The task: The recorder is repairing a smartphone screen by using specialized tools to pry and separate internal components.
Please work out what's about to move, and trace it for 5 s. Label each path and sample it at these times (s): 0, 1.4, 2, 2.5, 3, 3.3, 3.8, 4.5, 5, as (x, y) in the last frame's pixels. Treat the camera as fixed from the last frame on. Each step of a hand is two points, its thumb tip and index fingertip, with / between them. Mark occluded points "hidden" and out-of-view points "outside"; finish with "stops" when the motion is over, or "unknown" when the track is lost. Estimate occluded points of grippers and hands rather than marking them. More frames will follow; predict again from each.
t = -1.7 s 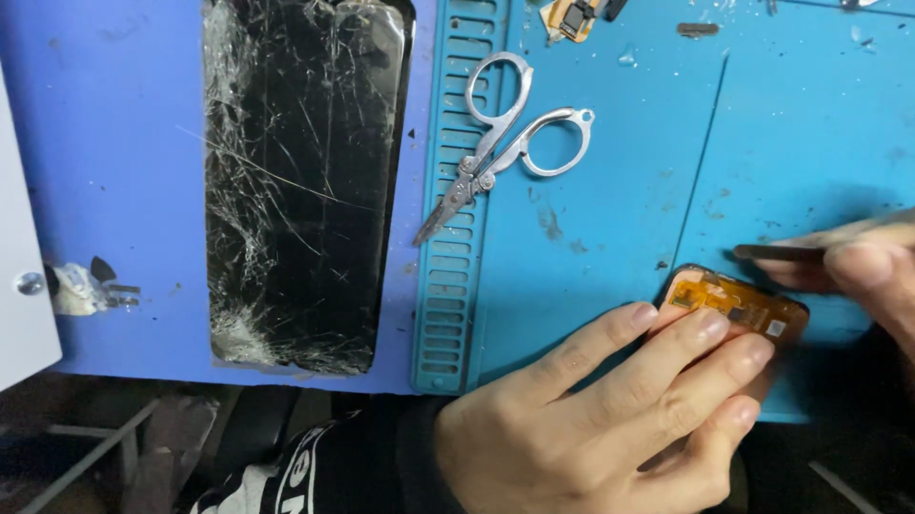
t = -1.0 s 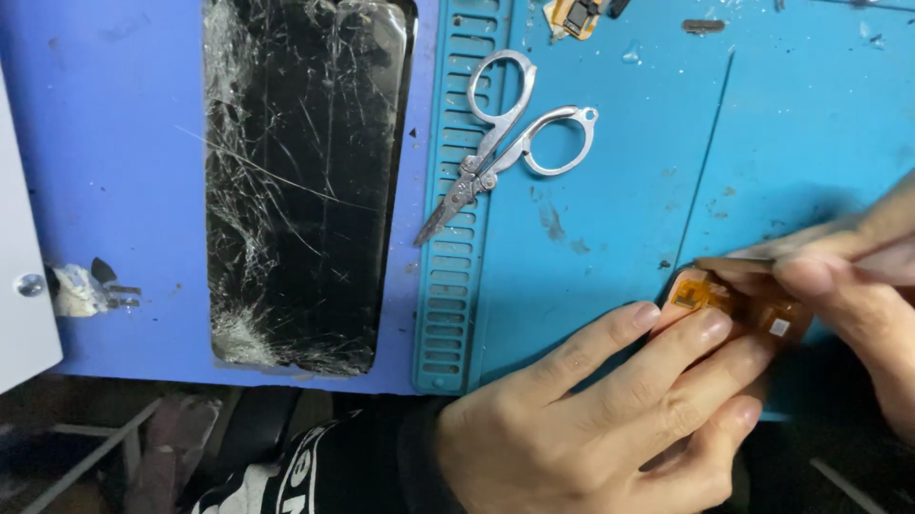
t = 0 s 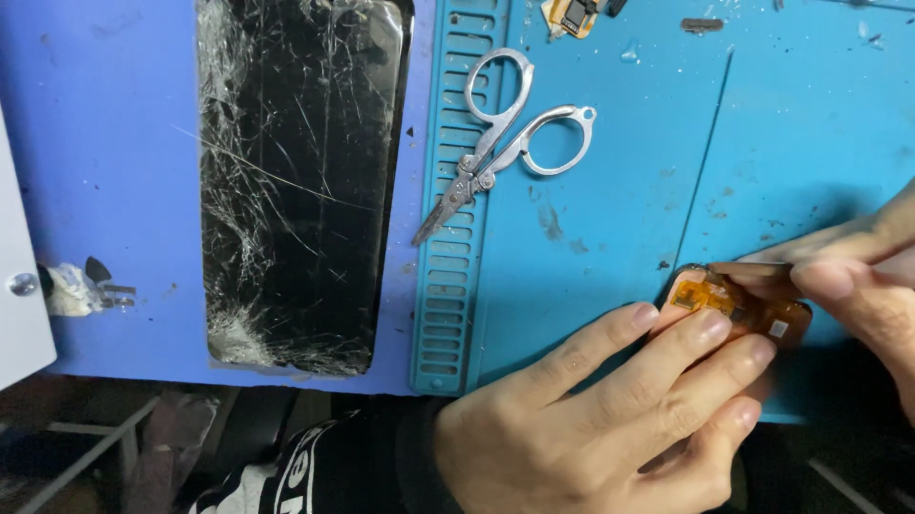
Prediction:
phone display panel with copper backing: (723, 364) (717, 365) (723, 370) (715, 394) (774, 432) (763, 432) (756, 431) (752, 432) (761, 478)
metal scraper tool: (815, 271) (785, 268) (797, 273) (857, 287) (906, 299) (892, 298) (885, 307) (914, 324) outside
left hand: (723, 426)/(713, 409) (712, 429)/(708, 405) (719, 434)/(705, 410) (736, 452)/(741, 419) (752, 419)/(826, 407) (754, 419)/(820, 405) (753, 427)/(797, 407) (751, 426)/(804, 410) (754, 461)/(844, 464)
right hand: (806, 249)/(755, 271) (781, 255)/(750, 262) (781, 265)/(729, 272) unknown

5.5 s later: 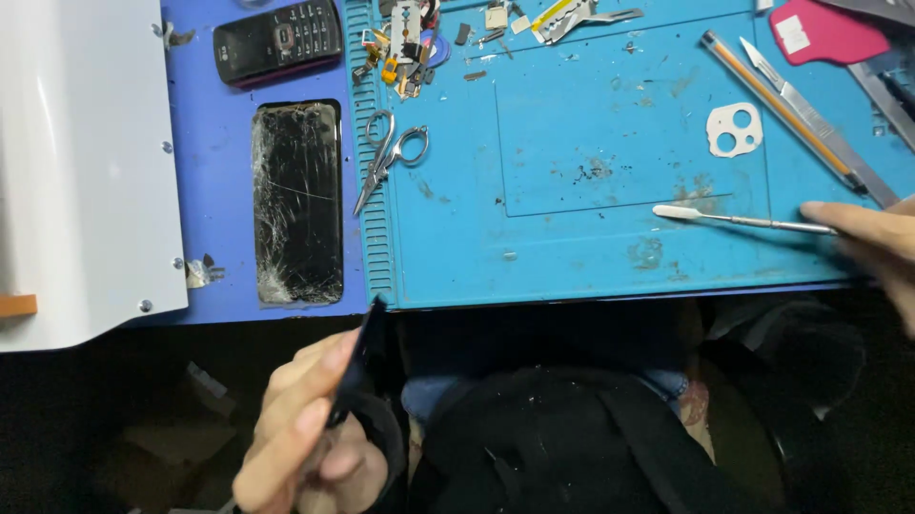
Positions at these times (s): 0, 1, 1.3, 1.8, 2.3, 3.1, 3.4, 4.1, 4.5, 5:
phone display panel with copper backing: (352, 374) (470, 396) (469, 371) (464, 362) (471, 361) (493, 367) stops
metal scraper tool: (758, 221) (795, 169) (795, 169) (795, 169) (800, 170) (812, 173) (838, 174) outside stops
dirty white cloth: hidden hidden (804, 264) (740, 346) (724, 290) (841, 199) outside outside (499, 181) (573, 183)
orange striped pen: (783, 111) (783, 111) (783, 111) (783, 111) (783, 111) (783, 111) (839, 40) (823, 105) stops
left hand: (377, 425)/(353, 393) (496, 403)/(533, 391) (490, 383)/(522, 370) (483, 373)/(513, 361) (491, 372)/(517, 354) (514, 376)/(530, 354) (514, 374)/(531, 354) (521, 375)/(537, 344) (511, 374)/(528, 354) (517, 375)/(534, 353)
right hand: (854, 226)/(836, 201) outside (806, 245)/(818, 203) (743, 204)/(690, 175) (707, 208)/(670, 175) (861, 216)/(901, 175) outside (828, 255)/(771, 219) (576, 197)/(487, 179) (646, 215)/(529, 204)

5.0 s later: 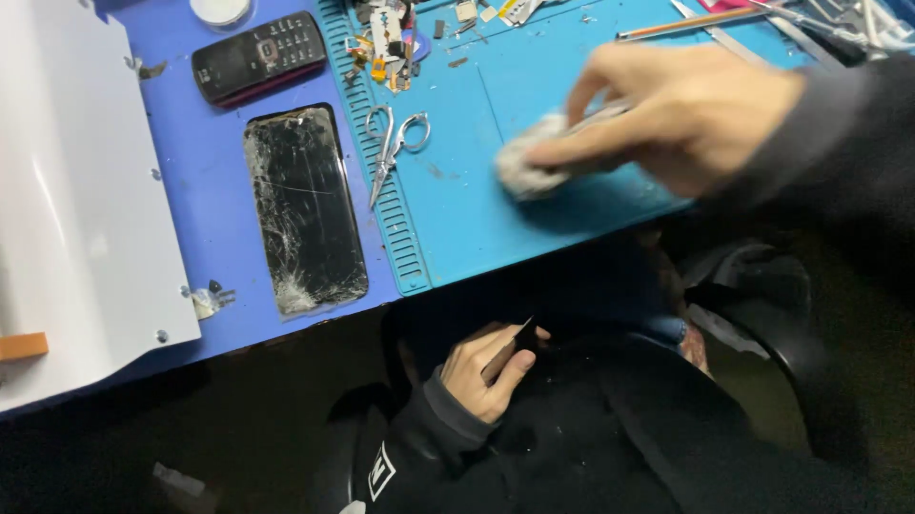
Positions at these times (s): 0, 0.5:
dirty white cloth: (540, 157) (522, 160)
right hand: (606, 170)/(508, 183) (640, 183)/(536, 194)

